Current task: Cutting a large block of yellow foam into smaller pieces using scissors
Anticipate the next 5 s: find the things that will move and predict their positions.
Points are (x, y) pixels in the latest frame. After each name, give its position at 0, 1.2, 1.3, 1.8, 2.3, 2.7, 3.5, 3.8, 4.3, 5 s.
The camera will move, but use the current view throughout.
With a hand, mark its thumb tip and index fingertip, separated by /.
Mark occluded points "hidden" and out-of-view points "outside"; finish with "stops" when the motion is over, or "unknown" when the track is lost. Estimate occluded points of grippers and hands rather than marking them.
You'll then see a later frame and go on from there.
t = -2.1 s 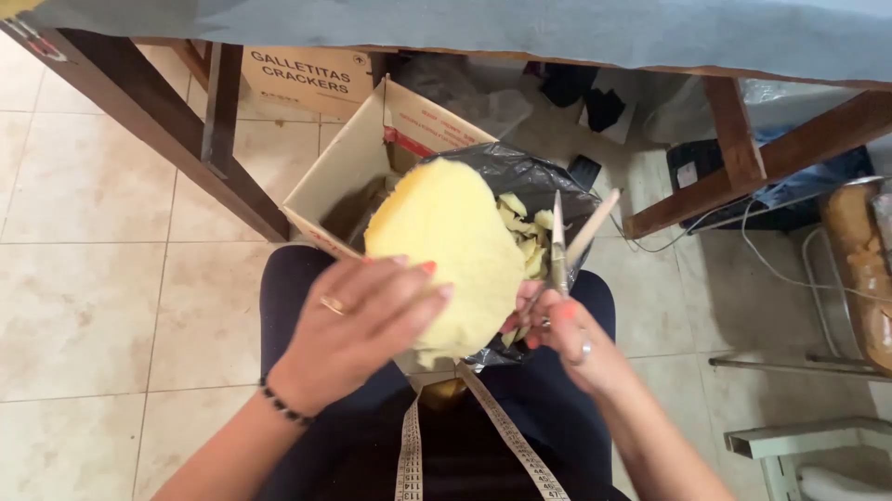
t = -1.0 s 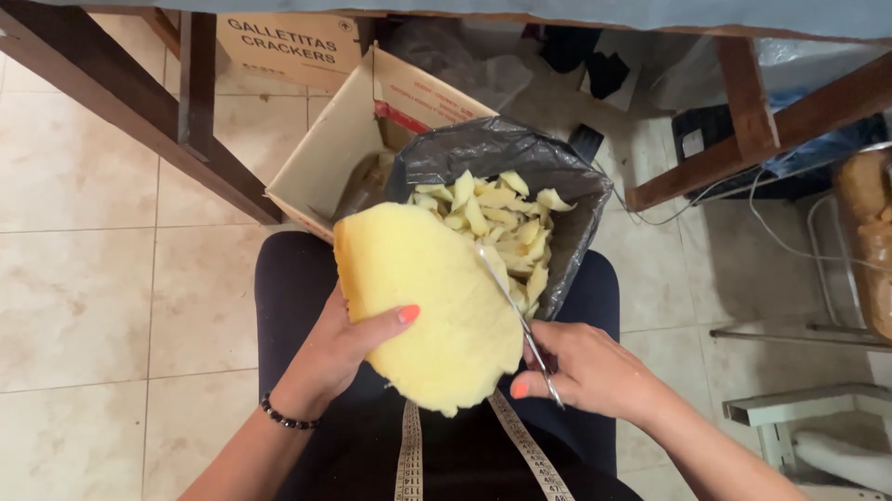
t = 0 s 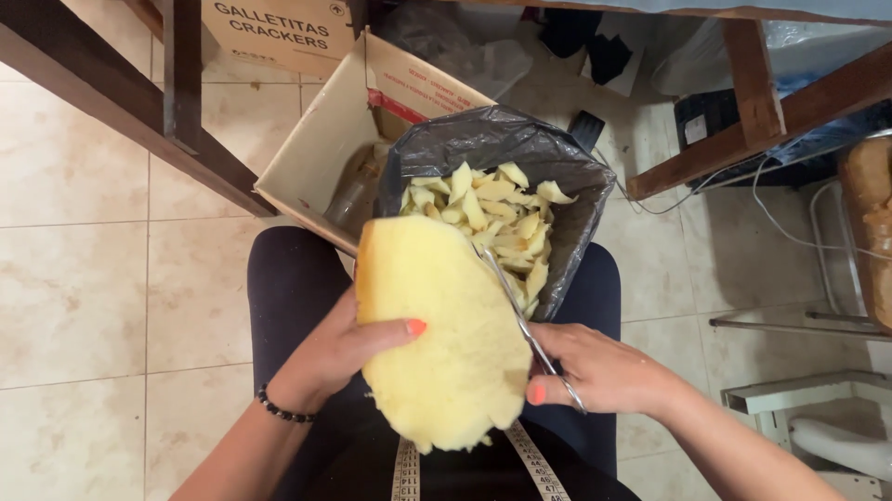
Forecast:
yellow foam piece: (443, 331) (432, 306) (429, 302) (381, 264) (386, 278) (371, 268) (375, 271) (384, 311) (381, 270) (455, 279)
metal scissors: (528, 334) (516, 326) (522, 322) (539, 314) (507, 324) (527, 336) (498, 339) (495, 346) (498, 334) (560, 293)
left hand: (421, 329)/(433, 264) (418, 302)/(412, 250) (415, 301)/(413, 248) (373, 285)/(354, 219) (388, 293)/(358, 232) (372, 283)/(336, 223) (384, 293)/(344, 237) (408, 346)/(379, 282) (389, 291)/(347, 229) (458, 313)/(465, 321)
right hand: (533, 392)/(509, 356) (501, 374)/(510, 376) (504, 368)/(525, 378) (529, 392)/(532, 355) (485, 382)/(524, 382) (521, 416)/(534, 391) (471, 383)/(499, 400) (479, 396)/(495, 397) (488, 362)/(510, 424) (559, 335)/(503, 331)

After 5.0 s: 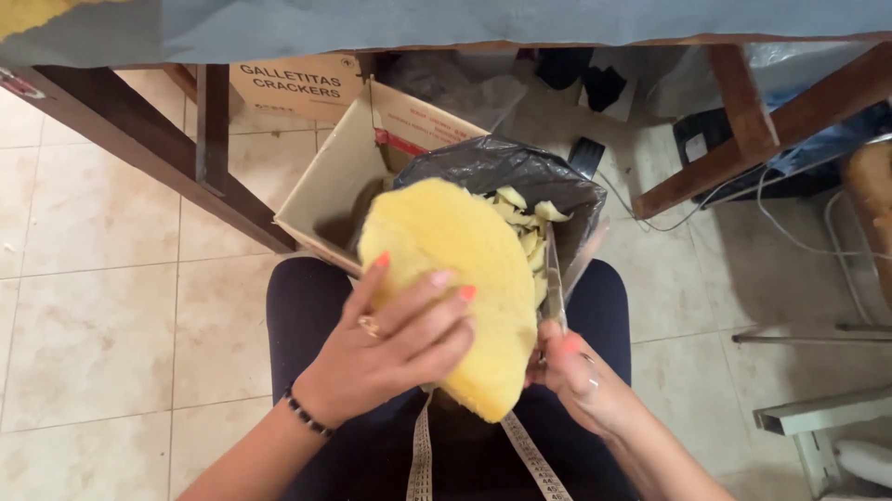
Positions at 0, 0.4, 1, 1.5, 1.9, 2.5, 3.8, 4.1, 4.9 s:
yellow foam piece: (453, 289) (463, 279) (410, 318) (385, 326) (361, 315) (381, 321) (375, 317) (386, 325) (395, 321)
metal scissors: (556, 299) (579, 283) (594, 266) (519, 329) (526, 323) (527, 344) (525, 323) (526, 350) (505, 357)
left hand: (455, 318)/(460, 324) (369, 292)/(355, 222) (372, 349)/(369, 287) (357, 360)/(355, 305) (342, 348)/(333, 294) (343, 354)/(355, 294) (327, 342)/(341, 290) (329, 348)/(350, 307) (350, 328)/(368, 299)
right hand: (555, 339)/(505, 340) (529, 338)/(519, 317) (549, 329)/(572, 309) (503, 398)/(541, 371) (508, 384)/(545, 388) (518, 406)/(522, 388) (521, 378)/(544, 396) (560, 396)/(510, 414) (488, 411)/(515, 416)

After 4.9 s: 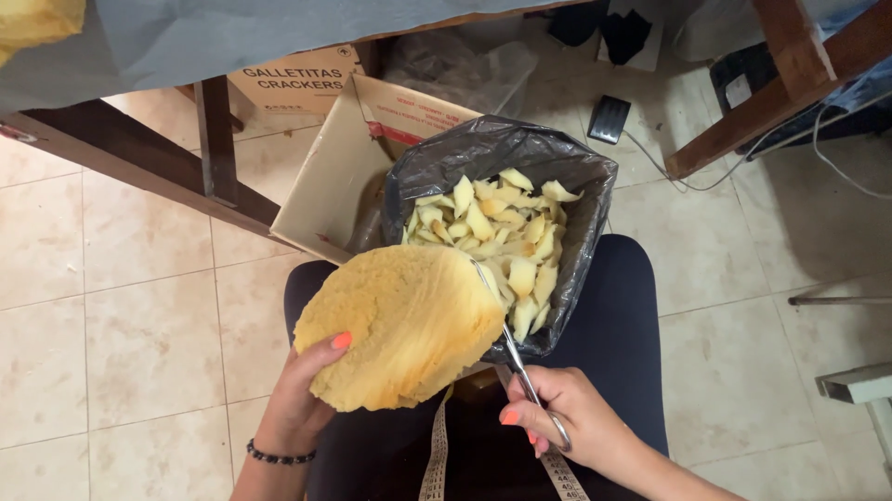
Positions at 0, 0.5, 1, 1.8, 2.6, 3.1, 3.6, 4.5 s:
yellow foam piece: (399, 326) (374, 323) (398, 348) (347, 351) (387, 339) (377, 323) (405, 322) (378, 305)
metal scissors: (514, 356) (542, 354) (570, 268) (578, 198) (519, 331) (537, 329) (532, 315) (546, 338)
left hand: (352, 338)/(372, 305) (336, 343)/(341, 290) (349, 402)/(330, 326) (320, 405)/(291, 334) (356, 376)/(346, 315) (343, 348)/(347, 302) (373, 356)/(370, 297) (336, 337)/(343, 292)
right hand: (498, 414)/(528, 417) (551, 424)/(543, 403) (540, 308)/(514, 284) (552, 260)/(573, 211) (501, 406)/(562, 374) (517, 402)/(565, 387) (508, 404)/(566, 357) (552, 400)/(537, 394)

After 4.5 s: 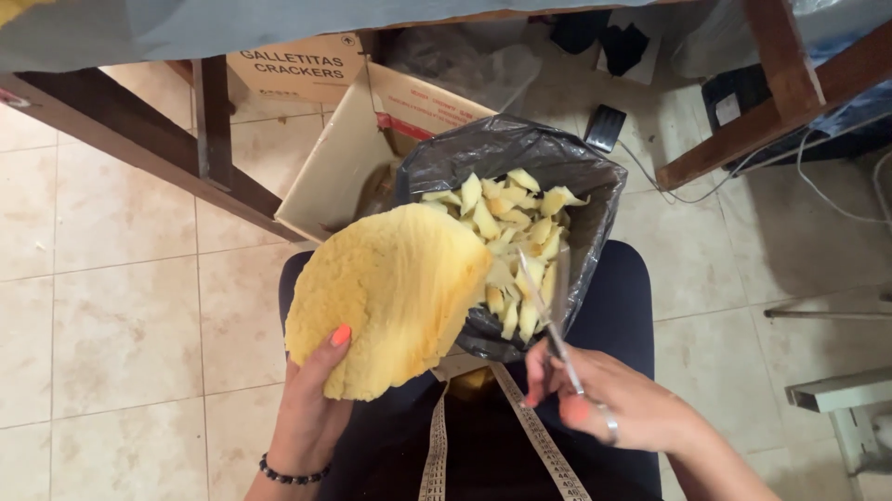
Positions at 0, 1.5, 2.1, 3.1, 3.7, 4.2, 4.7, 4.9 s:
yellow foam piece: (386, 299) (413, 311) (409, 330) (419, 350) (398, 321) (415, 355) (410, 326) (401, 326)
metal scissors: (556, 338) (525, 314) (520, 338) (539, 346) (564, 321) (551, 328) (558, 320) (567, 317)
left hand: (344, 329)/(349, 284) (384, 346)/(377, 294) (383, 371)/(367, 312) (380, 375)/(395, 317) (360, 348)/(377, 289) (379, 384)/(399, 302) (377, 345)/(402, 287) (368, 357)/(384, 281)
right hand: (565, 400)/(542, 394) (513, 370)/(537, 377) (501, 408)/(542, 381) (545, 438)/(557, 367) (555, 393)/(593, 380) (551, 417)/(586, 360) (557, 379)/(594, 367) (588, 388)/(588, 370)

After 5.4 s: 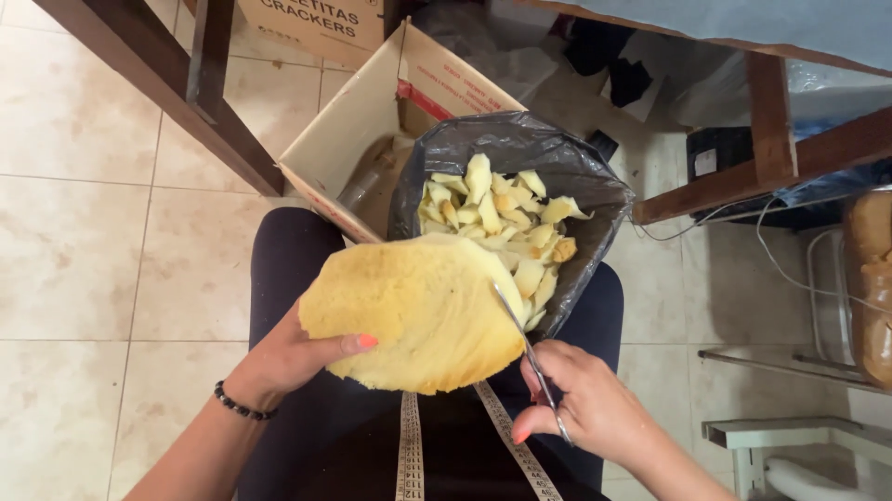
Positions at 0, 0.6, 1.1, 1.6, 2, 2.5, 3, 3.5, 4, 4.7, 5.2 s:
yellow foam piece: (413, 313) (399, 301) (402, 310) (405, 310) (402, 305) (423, 323) (433, 314) (446, 323) (430, 306) (439, 309) (398, 279)
metal scissors: (528, 351) (541, 342) (545, 359) (538, 330) (553, 339) (520, 340) (557, 338) (541, 338) (563, 318) (550, 309) (600, 284)
left hand: (371, 341)/(383, 279) (361, 327)/(370, 265) (355, 343)/(352, 269) (362, 342)/(363, 270) (359, 337)/(361, 268) (388, 350)/(392, 279) (400, 329)/(416, 269) (412, 334)/(437, 280) (397, 320)/(422, 267) (406, 324)/(429, 268) (373, 326)/(350, 242)
right hand: (519, 435)/(546, 394) (526, 419)/(561, 405) (581, 431)/(550, 413) (515, 392)/(559, 384) (567, 408)/(555, 389) (499, 407)/(547, 377) (549, 399)/(564, 372) (522, 402)/(555, 377) (562, 386)/(568, 372) (534, 370)/(574, 361) (678, 310)/(576, 347)

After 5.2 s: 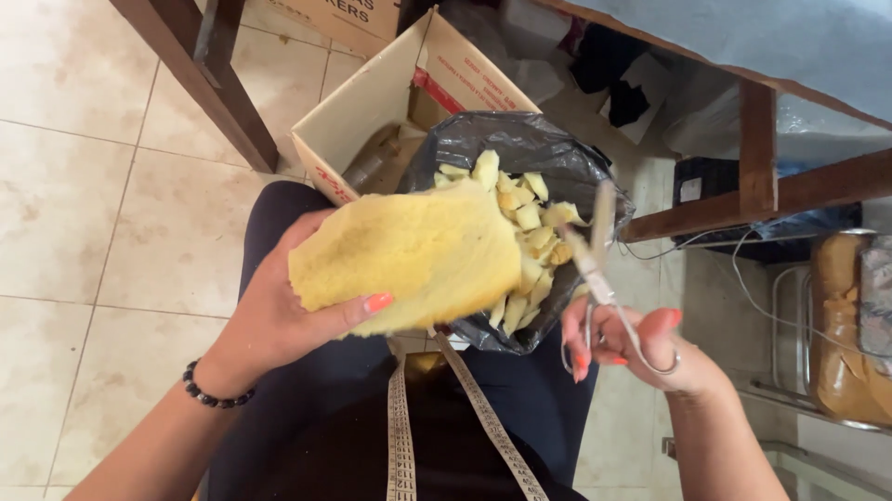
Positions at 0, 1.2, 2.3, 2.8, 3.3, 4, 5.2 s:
yellow foam piece: (407, 260) (454, 192) (589, 229) (614, 248) (611, 242) (604, 272) (432, 279)
metal scissors: (599, 285) (418, 232) (588, 273) (599, 287) (595, 284) (740, 287) (521, 315)
left hand: (379, 304)/(361, 219) (659, 339)/(667, 282) (614, 153)/(682, 155) (585, 239)/(636, 234) (588, 248)/(584, 254) (503, 257)/(507, 195) (410, 291)/(394, 229)
right hand: (675, 313)/(568, 346) (533, 286)/(542, 273) (606, 286)/(632, 261) (628, 305)/(649, 273) (631, 298)/(639, 267) (653, 320)/(666, 291) (487, 363)/(513, 376)

